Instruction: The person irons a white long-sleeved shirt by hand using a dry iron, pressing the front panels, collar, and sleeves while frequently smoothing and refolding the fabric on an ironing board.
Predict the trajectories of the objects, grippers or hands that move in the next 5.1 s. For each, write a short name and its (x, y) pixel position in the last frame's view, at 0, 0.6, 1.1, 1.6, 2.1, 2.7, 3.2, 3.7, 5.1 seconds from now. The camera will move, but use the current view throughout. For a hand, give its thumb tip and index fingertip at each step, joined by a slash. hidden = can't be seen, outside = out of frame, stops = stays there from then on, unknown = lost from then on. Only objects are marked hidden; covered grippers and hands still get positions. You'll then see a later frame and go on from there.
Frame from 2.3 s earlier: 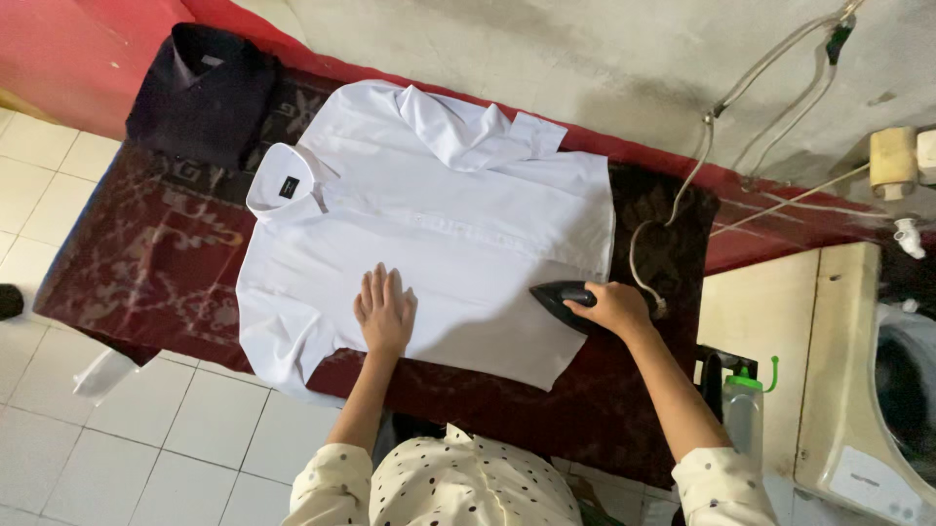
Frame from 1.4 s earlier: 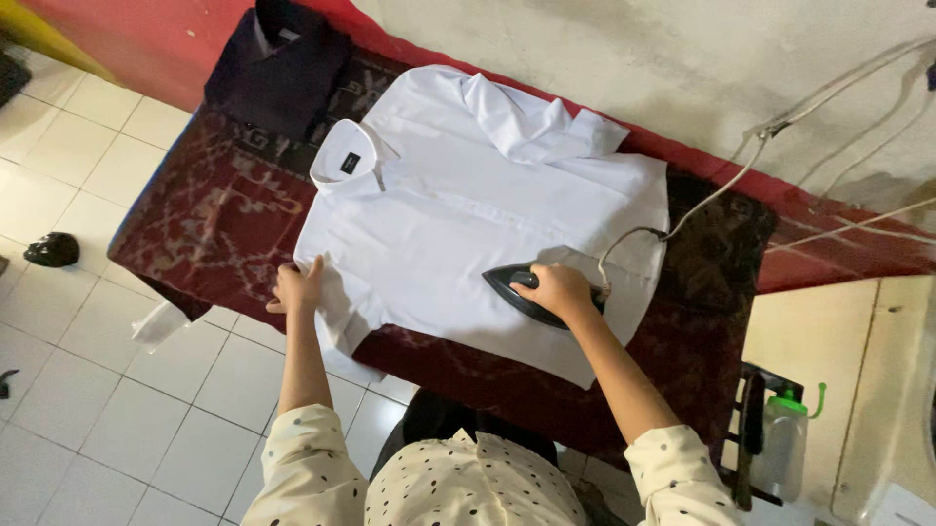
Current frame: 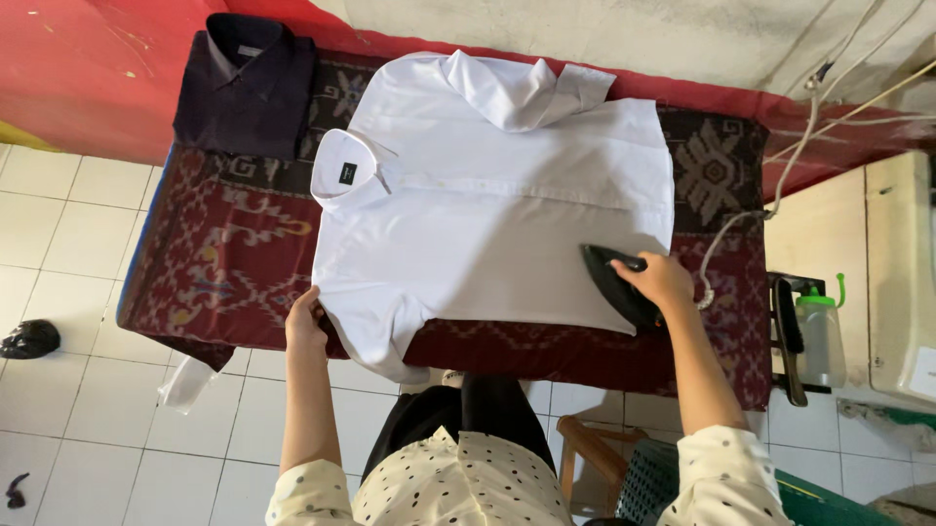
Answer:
black dry iron: (623, 283) (457, 302) (619, 305) (668, 290) (651, 268) (678, 242) (706, 245) (749, 214) (760, 262)
white long-sleeved shirt: (490, 202) (494, 204) (486, 204) (485, 206) (504, 202) (504, 202) (504, 202) (504, 202) (514, 208)
left hand: (315, 287)/(316, 293) (312, 288)/(313, 288) (305, 289)/(308, 291) (343, 283)/(315, 288) (426, 287)/(401, 281) (423, 288)/(401, 282) (424, 285)/(401, 280) (425, 282)/(403, 277) (364, 276)/(329, 273)
right hand: (612, 266)/(641, 274) (439, 305)/(464, 297) (612, 290)/(639, 293) (663, 272)/(689, 283) (643, 265)/(669, 266) (668, 230)/(692, 228) (700, 219)/(724, 231) (777, 185)/(775, 201) (664, 277)/(689, 283)

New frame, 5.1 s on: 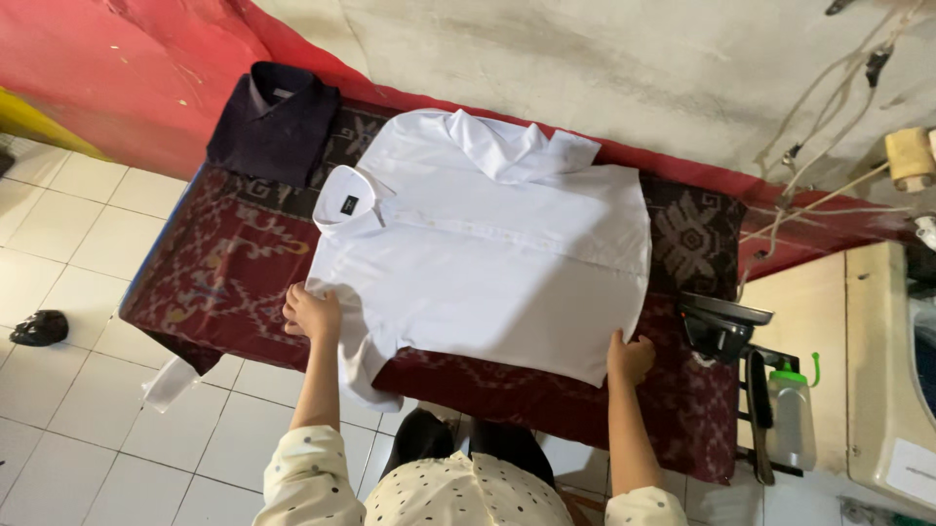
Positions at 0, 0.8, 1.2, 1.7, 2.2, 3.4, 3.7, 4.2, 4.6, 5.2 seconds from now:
white long-sleeved shirt: (480, 245) (469, 244) (457, 266) (455, 299) (459, 311) (449, 308) (449, 306) (454, 310) (456, 311) (465, 307)
left hand: (329, 291)/(297, 284) (300, 281)/(294, 289) (282, 310)/(278, 318) (272, 358)/(269, 365) (281, 366)/(275, 366) (256, 303)/(267, 312) (276, 281)/(275, 295) (286, 278)/(274, 273) (376, 201)/(369, 179) (379, 175)/(374, 172)
right hand: (618, 327)/(644, 337) (610, 346)/(617, 354) (611, 377)/(618, 382) (612, 426)/(616, 432) (608, 440)/(618, 449) (611, 406)/(625, 404) (609, 357)/(624, 361) (622, 355)/(643, 350) (548, 242)/(560, 255) (571, 169)/(588, 161)

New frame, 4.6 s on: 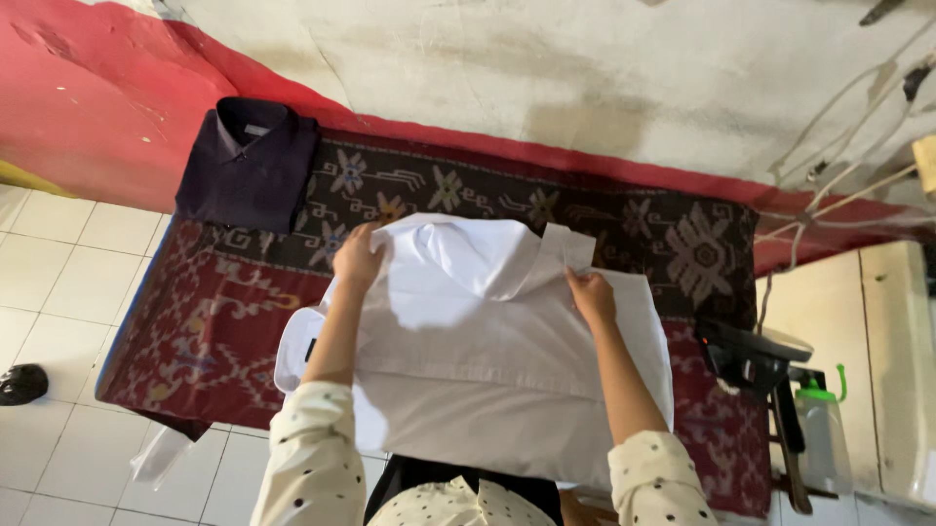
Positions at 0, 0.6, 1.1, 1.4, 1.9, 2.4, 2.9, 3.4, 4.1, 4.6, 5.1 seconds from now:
left hand: (383, 247)/(373, 224) (382, 216)/(375, 212) (364, 245)/(354, 244) (354, 244)/(347, 236) (454, 318)/(455, 287) (437, 309)/(437, 283) (408, 297)/(407, 269) (469, 256)/(476, 243) (471, 244)/(460, 225) (496, 324)/(489, 289) (495, 323)/(488, 289)
right hand: (567, 275)/(580, 287) (586, 197)/(603, 187) (638, 281)/(646, 280) (636, 285)/(642, 270) (529, 329)/(542, 301) (530, 329)/(549, 300) (597, 335)/(620, 308) (603, 277)/(605, 262) (575, 291)/(589, 267) (611, 338)/(637, 315) (665, 389)/(676, 374)

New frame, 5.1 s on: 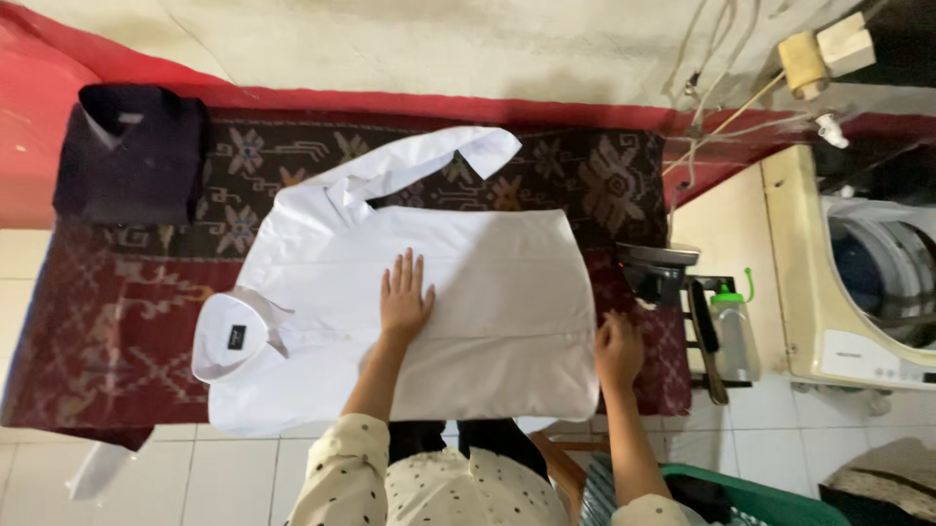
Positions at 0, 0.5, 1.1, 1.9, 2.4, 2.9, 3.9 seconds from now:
black dry iron: (654, 273) (663, 246) (566, 333) (606, 296) (625, 299) (555, 328) (410, 309)
left hand: (430, 287)/(416, 255) (486, 326)/(472, 296) (488, 330)/(474, 302) (492, 333)/(479, 302) (490, 329)/(476, 299) (456, 336)/(451, 308) (274, 332)/(237, 336)
right hand: (603, 320)/(611, 304) (650, 250)/(660, 251) (543, 294)/(562, 293) (585, 260)/(606, 265) (606, 269)/(633, 268) (532, 308)/(550, 289) (418, 302)/(443, 286)

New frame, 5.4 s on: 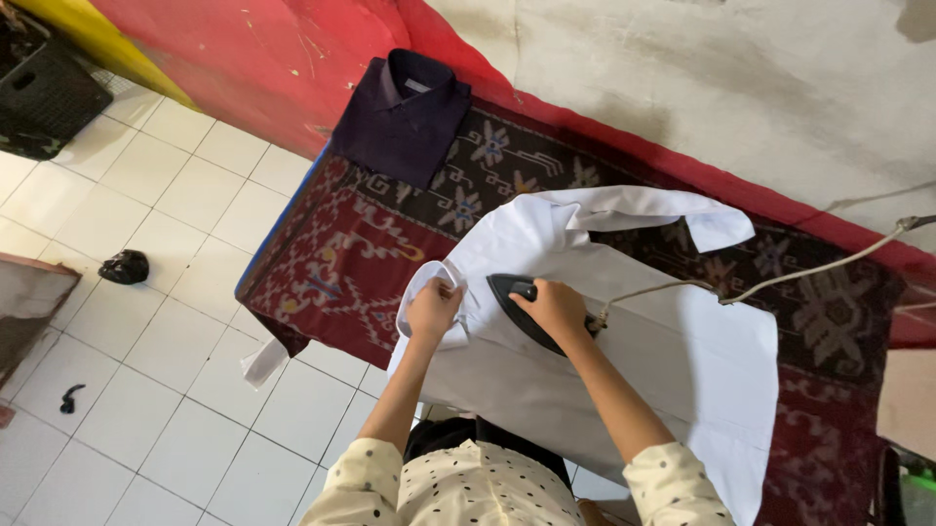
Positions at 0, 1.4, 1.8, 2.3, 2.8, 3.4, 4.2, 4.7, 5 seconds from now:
black dry iron: (529, 308) (513, 269) (488, 248) (643, 316) (551, 277) (518, 264) (480, 275) (546, 290) (643, 325)
left hand: (461, 289)/(447, 291) (431, 240)/(426, 235) (433, 242)/(421, 241) (465, 246)/(452, 241) (458, 249)/(453, 250) (453, 244)/(442, 243) (415, 262)/(406, 257) (486, 272)/(469, 251) (550, 310)/(537, 287)
right hand: (513, 298)/(539, 297) (494, 261)/(517, 256) (470, 240)/(492, 237) (631, 306)/(659, 307) (536, 272)/(559, 269) (501, 260)/(523, 253) (454, 260)/(477, 259) (528, 283)/(551, 275) (626, 312)/(655, 313)

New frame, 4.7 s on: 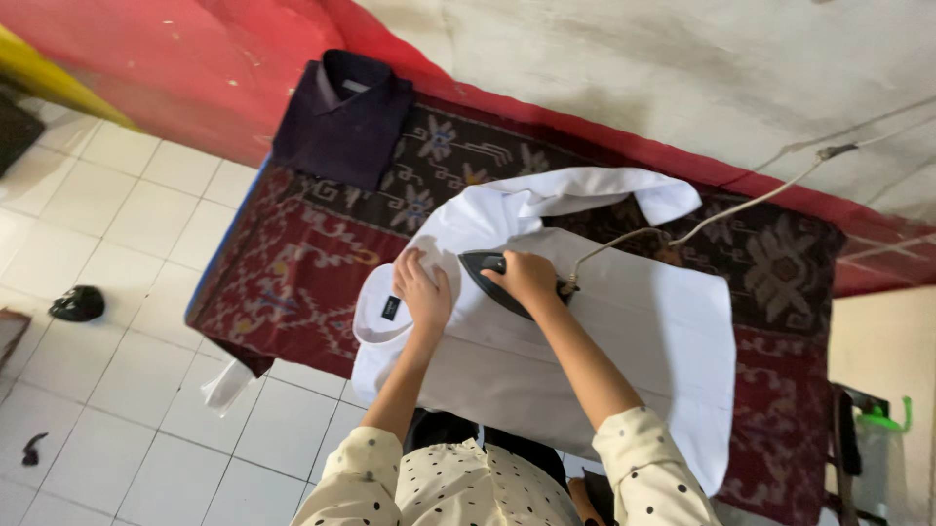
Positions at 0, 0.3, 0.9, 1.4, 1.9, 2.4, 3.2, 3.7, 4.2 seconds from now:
black dry iron: (502, 279) (599, 301) (636, 307) (620, 323) (723, 346) (632, 298) (719, 307) (646, 286) (606, 255)
left hand: (439, 268)/(419, 250) (509, 298)/(494, 277) (518, 308)/(497, 284) (507, 305)/(487, 288) (514, 304)/(487, 287) (515, 305)/(492, 290) (517, 305)/(490, 289) (504, 303)/(495, 278) (498, 304)/(484, 281)
right hand: (484, 274)/(506, 264) (582, 290)/(611, 288) (618, 299)/(634, 288) (604, 320)/(622, 306) (716, 334)/(741, 340) (615, 290)/(631, 280) (711, 299)/(734, 294) (632, 286)/(653, 279) (593, 232)/(616, 238)

